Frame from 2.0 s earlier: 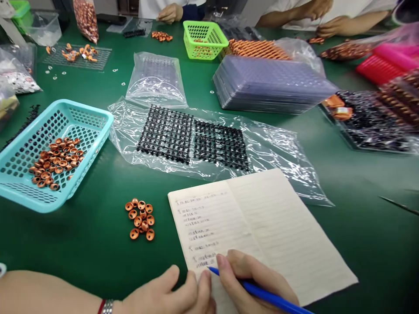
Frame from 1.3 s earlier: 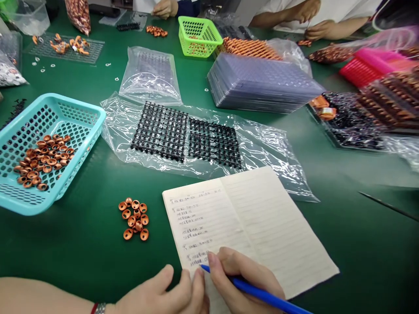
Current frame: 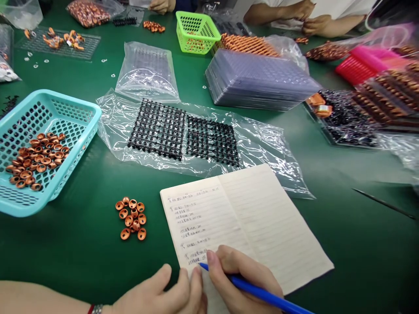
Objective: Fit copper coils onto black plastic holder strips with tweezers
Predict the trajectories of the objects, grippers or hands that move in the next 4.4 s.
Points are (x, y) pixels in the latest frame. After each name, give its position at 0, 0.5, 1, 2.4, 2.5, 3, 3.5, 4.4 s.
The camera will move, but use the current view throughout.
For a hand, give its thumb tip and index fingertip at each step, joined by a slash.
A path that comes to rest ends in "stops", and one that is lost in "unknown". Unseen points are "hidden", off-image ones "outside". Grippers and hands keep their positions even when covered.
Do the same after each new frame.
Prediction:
blue pen: (255, 290) (256, 290) (258, 290) (254, 280) (255, 279) (258, 279) (293, 234) (241, 241)
left hand: (194, 309)/(205, 294) (195, 309)/(204, 294) (193, 311)/(204, 296) outside/(201, 294) outside/(201, 293) outside/(201, 294) outside/(201, 293) outside/(215, 273)
right hand: (207, 257)/(228, 289) (205, 257)/(227, 289) (209, 256)/(231, 291) (205, 247)/(226, 278) (203, 247)/(226, 278) (205, 248)/(227, 276) (247, 215)/(242, 227) (207, 238)/(227, 254)

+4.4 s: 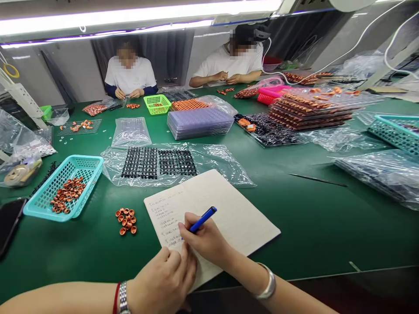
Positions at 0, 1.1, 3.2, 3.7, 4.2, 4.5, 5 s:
blue pen: (200, 222) (175, 178) hidden hidden hidden hidden hidden
white-tipped metal tweezers: hidden hidden (214, 199) (219, 199) (209, 181) (202, 168) (142, 175)
left hand: (196, 304)/(194, 255) (166, 198)/(164, 193) unknown
right hand: (179, 225)/(194, 234) (173, 179)/(173, 177) unknown

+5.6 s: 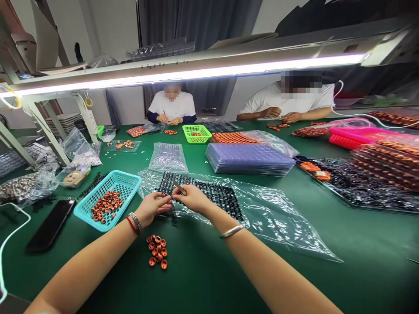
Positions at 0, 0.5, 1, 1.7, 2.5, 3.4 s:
white-tipped metal tweezers: (179, 188) (200, 193) (216, 268) outside outside outside
black plastic holder strip: (172, 202) (186, 204) (190, 257) (179, 297) hidden hidden
black plastic holder strip: hidden (171, 212) (174, 201) (173, 205) stops
left hand: (171, 198)/(171, 197) (171, 207)/(174, 206) (177, 204)/(175, 200) (169, 260)/(168, 260) outside outside
right hand: (169, 196)/(172, 196) (189, 201)/(194, 205) (216, 266)/(213, 274) (201, 294)/(194, 310) (243, 298)/(249, 313) outside

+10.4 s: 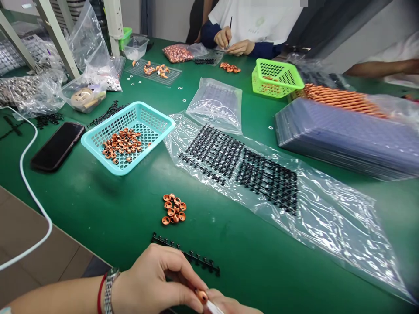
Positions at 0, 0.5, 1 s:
small copper coil: (202, 297) (193, 279) hidden
left hand: outside/(210, 298) (192, 293)/(206, 276) (144, 172)/(152, 161)

